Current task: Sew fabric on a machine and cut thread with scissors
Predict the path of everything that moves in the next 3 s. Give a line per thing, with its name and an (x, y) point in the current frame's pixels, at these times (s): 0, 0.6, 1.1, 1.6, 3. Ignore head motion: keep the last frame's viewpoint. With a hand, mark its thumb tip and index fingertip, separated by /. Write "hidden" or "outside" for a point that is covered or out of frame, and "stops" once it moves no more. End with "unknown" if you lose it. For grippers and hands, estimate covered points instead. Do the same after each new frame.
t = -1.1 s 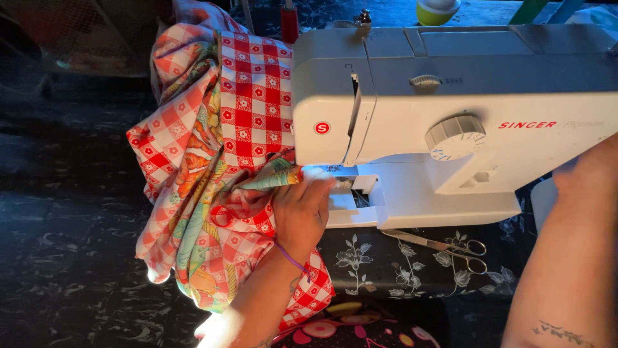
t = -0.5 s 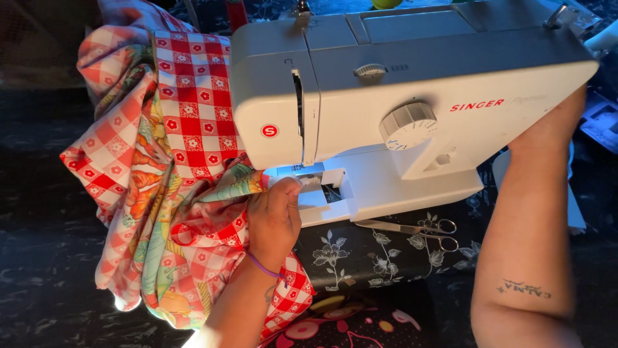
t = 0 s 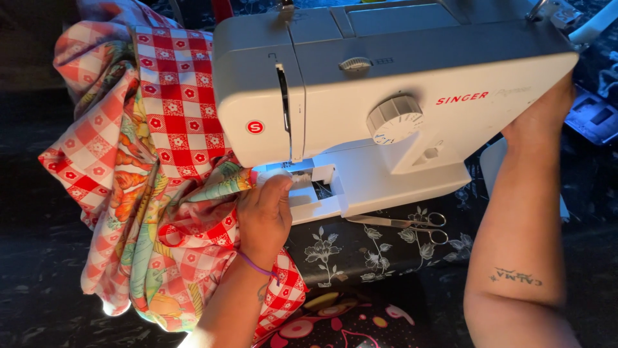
thin sewing thread: (294, 179) (298, 179) (294, 178) (290, 177) (280, 180)
left hand: (286, 186)/(289, 181) (291, 185)/(292, 185) (281, 186)/(288, 179) (283, 178)/(286, 186) (264, 183)/(273, 188)
right hand: (575, 45)/(546, 25) (566, 36)/(539, 13) (543, 59)/(526, 34) (557, 66)/(541, 33) (527, 73)/(530, 40)

